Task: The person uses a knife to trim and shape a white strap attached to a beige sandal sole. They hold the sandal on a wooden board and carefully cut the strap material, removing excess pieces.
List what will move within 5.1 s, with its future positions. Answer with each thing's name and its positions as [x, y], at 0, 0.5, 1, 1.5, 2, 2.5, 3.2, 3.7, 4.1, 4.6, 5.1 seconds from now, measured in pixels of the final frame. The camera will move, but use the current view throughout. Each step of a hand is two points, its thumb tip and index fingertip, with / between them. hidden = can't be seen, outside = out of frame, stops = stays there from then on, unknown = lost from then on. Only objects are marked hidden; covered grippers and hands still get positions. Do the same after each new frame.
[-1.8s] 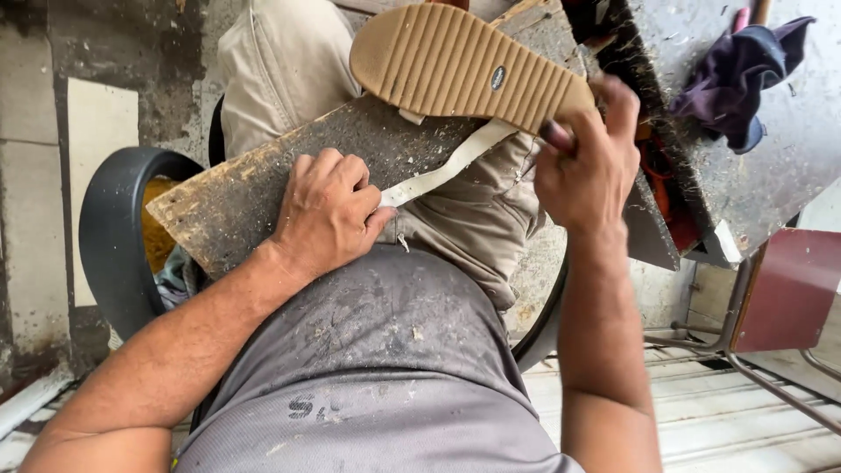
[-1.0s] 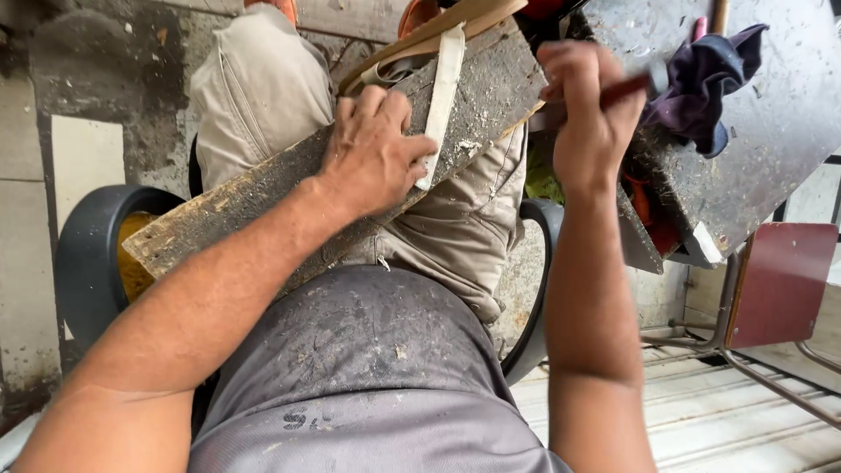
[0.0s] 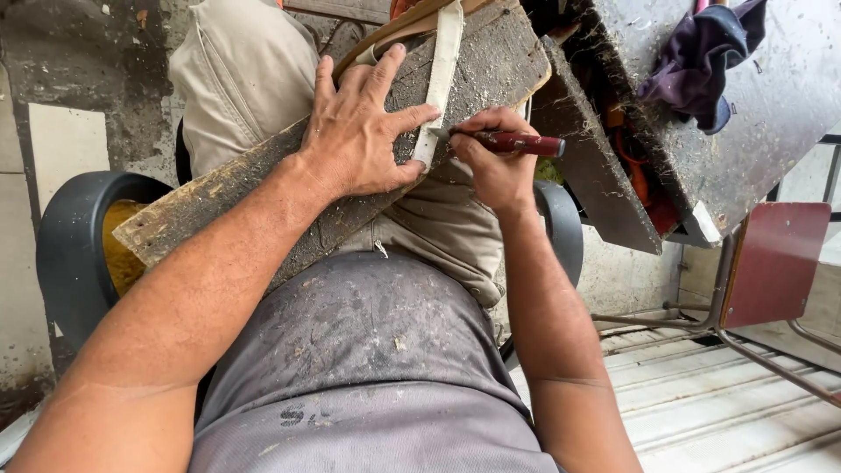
knife with dark red handle: [502, 141] [507, 146] [499, 151] [496, 153] [491, 152] [491, 158] [500, 160] [493, 162] [492, 143] [491, 144] [493, 159]
left hand: [420, 165]/[435, 110] [417, 166]/[436, 110] [419, 167]/[435, 110] [417, 169]/[434, 112] [417, 169]/[433, 114] [417, 171]/[433, 113] [417, 169]/[434, 110] [416, 170]/[434, 109] [417, 167]/[435, 107] [414, 176]/[434, 110] [429, 142]/[431, 114]
right hand: [449, 144]/[462, 138] [453, 149]/[464, 146] [451, 155]/[459, 156] [445, 158]/[456, 160] [443, 157]/[454, 156] [441, 159]/[454, 159] [450, 145]/[459, 153] [442, 153]/[450, 153] [442, 148]/[451, 144] [437, 151]/[447, 146] [443, 165]/[456, 161]

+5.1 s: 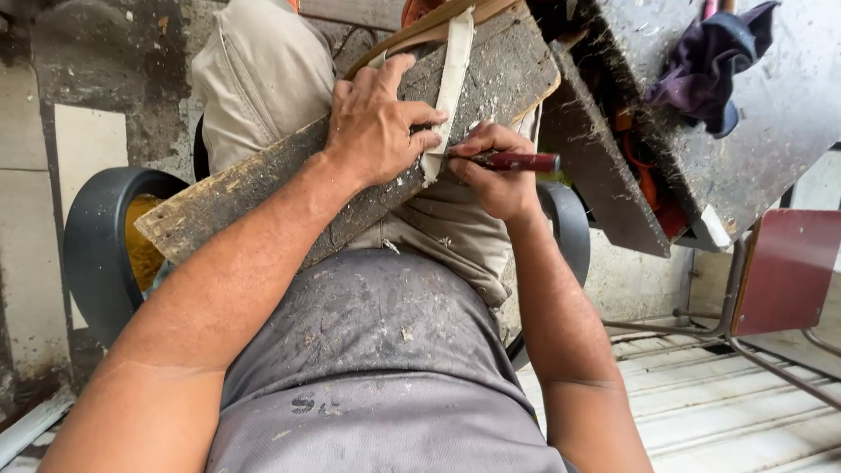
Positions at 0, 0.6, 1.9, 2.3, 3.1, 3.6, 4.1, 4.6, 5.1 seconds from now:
knife with dark red handle: [499, 160] [497, 175] [512, 153] [508, 154] [490, 161] [500, 150] [504, 148] [499, 159] [521, 161]
left hand: [437, 145]/[439, 118] [434, 145]/[438, 120] [424, 171]/[442, 115] [423, 173]/[443, 109] [425, 175]/[444, 108] [423, 176]/[443, 109] [423, 176]/[443, 108] [425, 174]/[444, 107] [420, 134]/[443, 114]
right hand: [451, 167]/[463, 162] [447, 183]/[457, 181] [454, 165]/[468, 157] [456, 145]/[470, 140] [440, 158]/[450, 158] [450, 142]/[460, 144] [452, 143]/[462, 148] [447, 163]/[459, 158] [458, 176]/[474, 169]

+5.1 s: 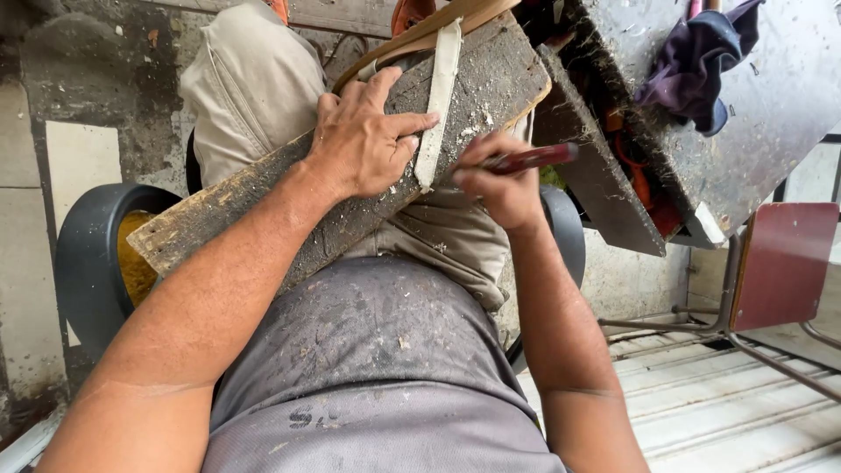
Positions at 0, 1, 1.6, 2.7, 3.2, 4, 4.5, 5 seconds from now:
knife with dark red handle: [515, 162] [492, 158] [492, 167] [523, 175] [501, 113] [517, 102] [514, 85] [545, 5]
left hand: [412, 137]/[436, 116] [402, 140]/[436, 117] [401, 141]/[435, 117] [430, 175]/[411, 81] [430, 178]/[402, 85] [428, 177]/[405, 100] [432, 175]/[430, 108] [430, 178]/[422, 120]
right hand: [452, 179]/[467, 171] [443, 166]/[453, 158] [439, 178]/[450, 174] [476, 177]/[479, 170] [456, 132]/[459, 122] [470, 105]/[476, 100] [470, 83]/[476, 80] [544, 18]/[537, 9]

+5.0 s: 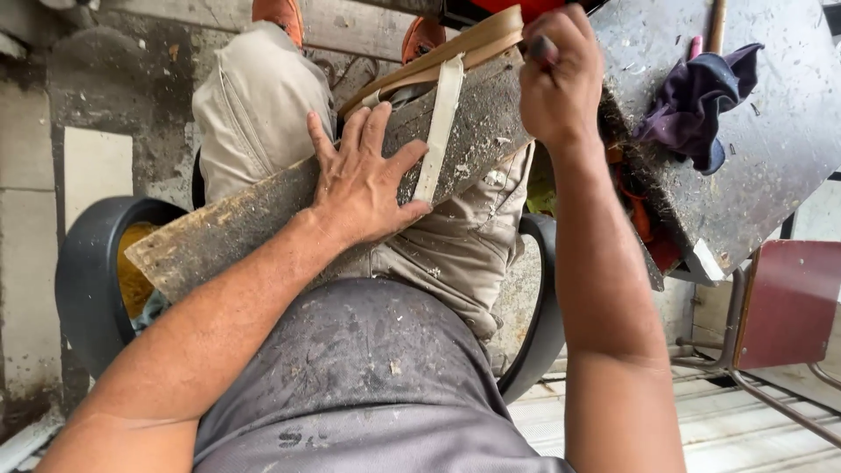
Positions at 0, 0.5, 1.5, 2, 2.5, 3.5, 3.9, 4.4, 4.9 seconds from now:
beige sandal with white straps: [434, 64] outside [414, 112] [415, 99] [414, 109] [401, 153] [404, 122] [404, 82] [402, 84]
knife with dark red handle: [540, 53] outside [554, 213] [532, 197] [539, 202] [539, 235] [556, 200] [541, 154] [523, 170]
left hand: [426, 208]/[420, 151] [449, 195]/[437, 125] [435, 144]/[434, 155] [441, 140]/[455, 138] [436, 159]/[451, 159] [431, 202]/[457, 188] [445, 202]/[462, 161] [435, 144]/[453, 97] [431, 143]/[454, 93]
right hand: [540, 63]/[532, 56] [500, 6]/outside [532, 187]/[527, 170] [488, 164]/[505, 161] [494, 166]/[510, 166] [487, 206]/[499, 203] [507, 180]/[522, 175] [488, 134]/[503, 129] [473, 143]/[487, 137]

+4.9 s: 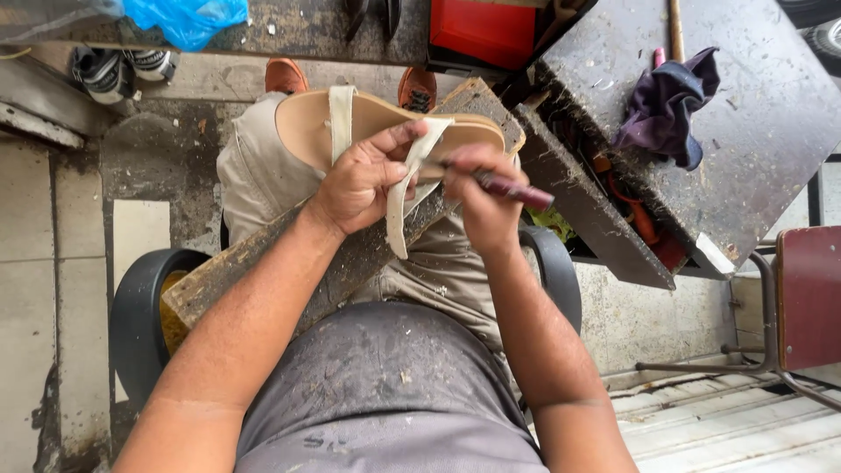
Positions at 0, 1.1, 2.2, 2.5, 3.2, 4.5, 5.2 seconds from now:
beige sandal with white straps: [381, 125] [383, 127] [389, 132] [388, 134] [389, 137] [390, 141] [395, 142]
knife with dark red handle: [497, 184] [514, 163] [473, 200] [478, 185] [485, 218] [490, 241] [484, 250]
left hand: [412, 170]/[428, 127] [414, 192]/[427, 140] [388, 206]/[411, 146] [384, 210]/[407, 146] [393, 231]/[405, 189] [384, 239]/[400, 192] [396, 246]/[408, 195]
right hand: [450, 166]/[460, 159] [470, 148]/[484, 144] [429, 195]/[441, 185] [429, 190]/[440, 185] [433, 222]/[447, 211] [436, 266]/[446, 249] [435, 265]/[443, 252]

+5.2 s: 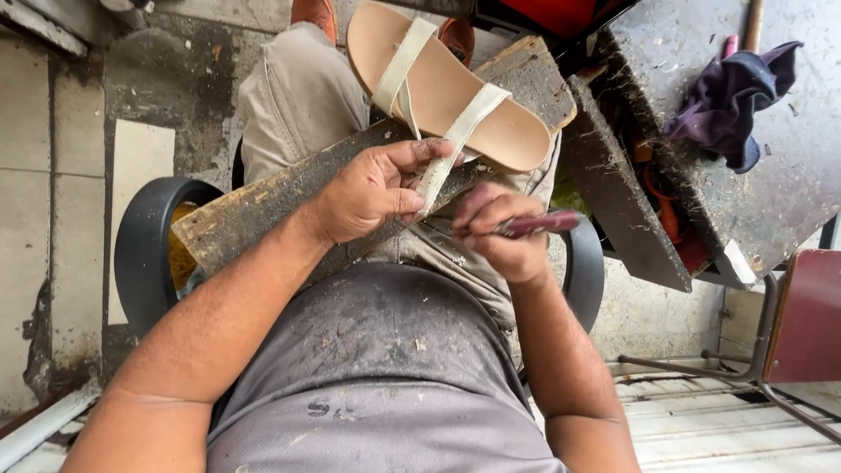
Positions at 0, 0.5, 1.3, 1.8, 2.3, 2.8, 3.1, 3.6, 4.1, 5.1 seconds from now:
beige sandal with white straps: [447, 95] [442, 90] [436, 95] [360, 146] [364, 140] [365, 142] [371, 142] [371, 138] [421, 103] [383, 142]
knife with dark red handle: [523, 226] [527, 194] [568, 75] [556, 212] [606, 219] [609, 212] [626, 207] [611, 210] [563, 203] [477, 253]
left hand: [431, 209]/[450, 156] [387, 184]/[400, 177] [399, 158]/[410, 165] [501, 130]/[505, 88] [469, 169]/[454, 129] [464, 182]/[460, 134] [460, 187]/[465, 145] [471, 191]/[452, 139] [437, 130]/[406, 98] [267, 246]/[273, 240]
right hand: [467, 235]/[479, 222] [471, 191]/[485, 175] [553, 112]/[553, 106] [506, 217]/[498, 215] [529, 214]/[546, 211] [542, 217]/[553, 205] [549, 218]/[560, 205] [541, 217]/[548, 206] [495, 208]/[509, 195] [422, 260]/[432, 238]

